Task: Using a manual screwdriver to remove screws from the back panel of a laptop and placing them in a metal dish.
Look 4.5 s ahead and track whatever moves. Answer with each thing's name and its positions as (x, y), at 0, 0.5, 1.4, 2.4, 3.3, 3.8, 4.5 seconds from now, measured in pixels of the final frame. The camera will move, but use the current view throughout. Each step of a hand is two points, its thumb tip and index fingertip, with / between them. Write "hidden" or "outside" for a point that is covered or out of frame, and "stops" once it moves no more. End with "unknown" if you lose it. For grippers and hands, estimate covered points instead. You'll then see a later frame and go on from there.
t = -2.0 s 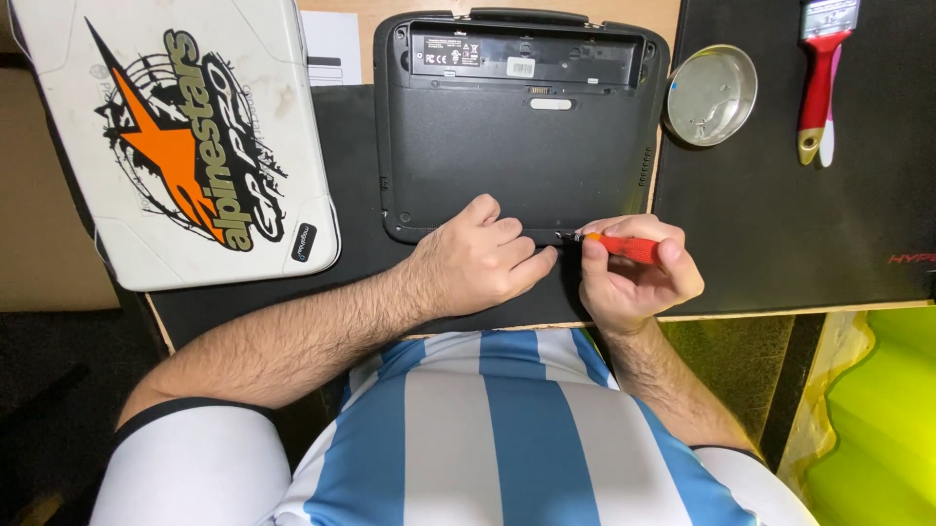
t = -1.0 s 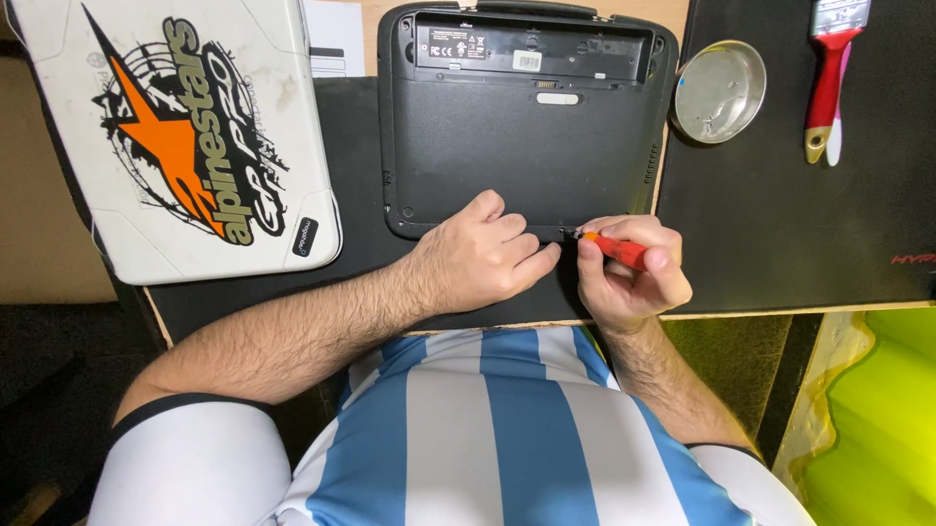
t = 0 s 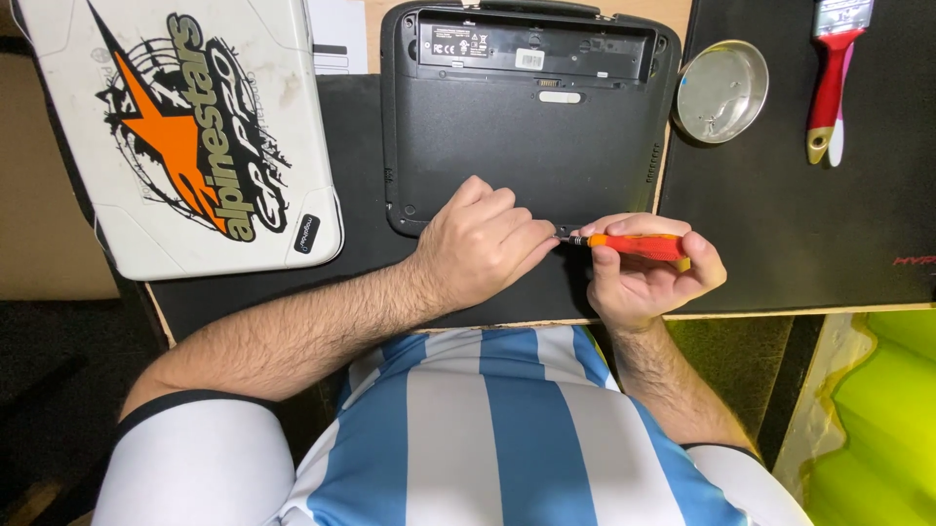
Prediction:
red and orange screwdriver: (626, 245) (627, 247) (606, 253) (601, 249) (603, 249) (598, 245) (593, 245)
right hand: (603, 248)/(693, 240) (601, 249)/(690, 244) (592, 247)/(649, 271) (586, 242)/(639, 260) (590, 241)/(644, 260) (582, 246)/(635, 254) (576, 243)/(618, 243)

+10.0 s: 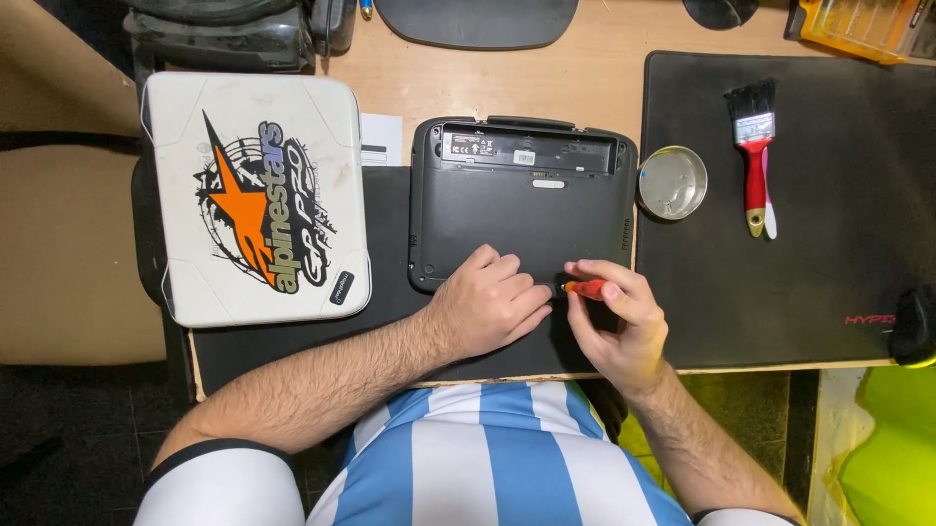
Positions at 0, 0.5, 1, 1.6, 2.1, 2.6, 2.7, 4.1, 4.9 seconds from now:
red and orange screwdriver: (586, 288) (581, 297) (584, 287) (734, 219) (734, 202) (741, 203) (746, 205) (601, 252) (608, 262)
left hand: (550, 304)/(540, 295) (549, 304)/(540, 296) (549, 304)/(540, 294) (547, 303)/(540, 294) (548, 302)/(541, 291) (550, 302)/(542, 290) (550, 302)/(543, 291) (542, 276)/(539, 277) (538, 276)/(535, 278)
right hand: (567, 287)/(594, 272) (565, 295)/(590, 288) (567, 290)/(600, 275) (712, 218)/(798, 217) (711, 201)/(795, 195) (721, 200)/(804, 195) (728, 201)/(811, 195) (583, 262)/(651, 224) (584, 271)/(665, 242)

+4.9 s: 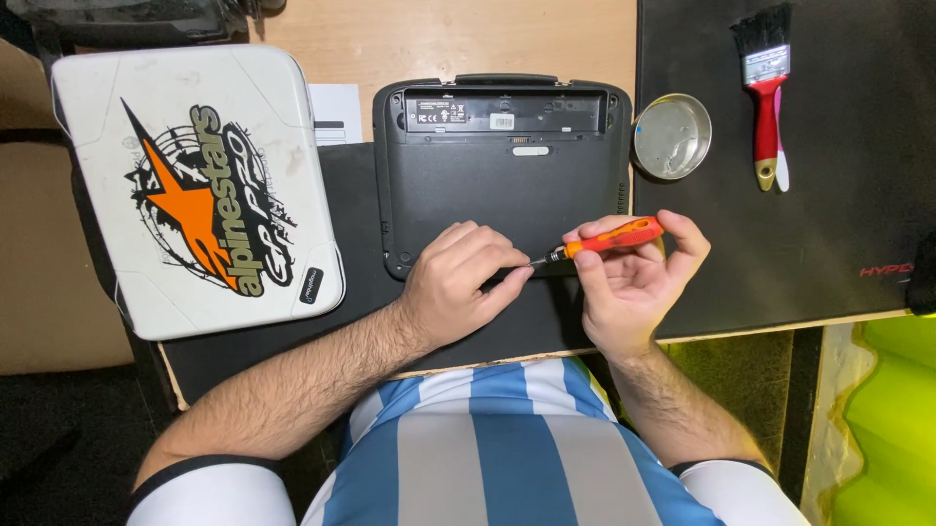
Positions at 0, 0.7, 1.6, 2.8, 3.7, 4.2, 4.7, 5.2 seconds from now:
red and orange screwdriver: (605, 240) (597, 248) (508, 267) (497, 272) (461, 284) (468, 286) (475, 287) (480, 288)
left hand: (528, 261)/(525, 263) (527, 262)/(525, 260) (441, 278)/(447, 279) (454, 285)/(460, 276) stops
right hand: (580, 250)/(669, 213) (577, 259)/(665, 228) (494, 273)/(547, 258) (485, 276)/(527, 272) (459, 280)/(449, 284) (461, 282)/(464, 289) (471, 281)/(466, 292) (479, 284)/(491, 295)

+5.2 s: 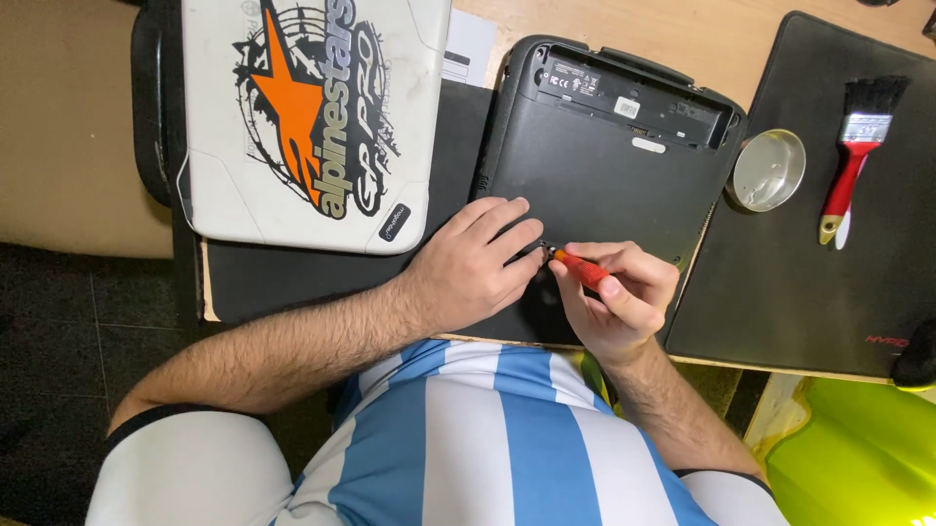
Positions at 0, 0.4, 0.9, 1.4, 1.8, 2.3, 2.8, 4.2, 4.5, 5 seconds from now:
red and orange screwdriver: (579, 267) (580, 259) (582, 266) (573, 258) (582, 265) (579, 256) (580, 264) (574, 259) (575, 267) (711, 237)
left hand: (540, 261)/(537, 255) (540, 262)/(539, 253) (539, 262)/(537, 254) (539, 264)/(534, 256) (541, 265)/(540, 253) (541, 264)/(541, 254) (541, 265)/(541, 254) (538, 265)/(537, 257) (540, 263)/(533, 260) (570, 256)/(571, 252)
right hand: (567, 263)/(605, 276) (563, 258)/(607, 263) (564, 262)/(607, 268) (564, 255)/(590, 257) (569, 260)/(603, 266) (560, 254)/(591, 252) (567, 261)/(595, 263) (562, 255)/(587, 256) (558, 258)/(585, 263) (680, 242)/(773, 217)

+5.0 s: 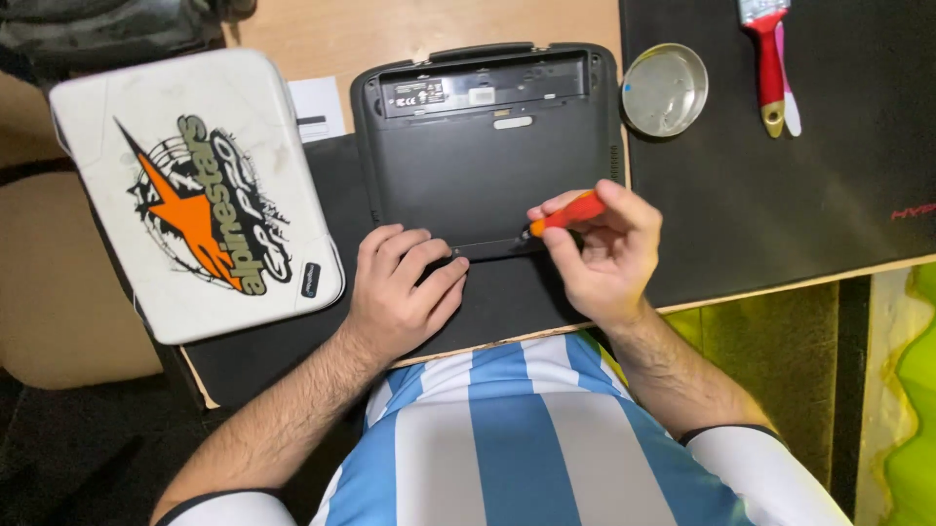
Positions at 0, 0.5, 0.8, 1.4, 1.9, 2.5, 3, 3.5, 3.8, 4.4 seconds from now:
red and orange screwdriver: (566, 215) (721, 118) (715, 130) (718, 130) (724, 131) (589, 215) (582, 220) (584, 227) stops
left hand: (462, 271)/(463, 267) (536, 263)/(496, 270) (534, 254)/(531, 245) (531, 254)/(530, 245) (531, 255)/(527, 239) (532, 259)/(524, 237) (522, 252)/(512, 251) stops
right hand: (547, 227)/(605, 180) (701, 125)/(780, 91) (698, 136)/(766, 107) (700, 137)/(768, 107) (708, 136)/(776, 111) (573, 225)/(639, 180) (562, 229)/(629, 190) (566, 234)/(636, 201) (564, 238)/(634, 205) (559, 241)/(632, 208)

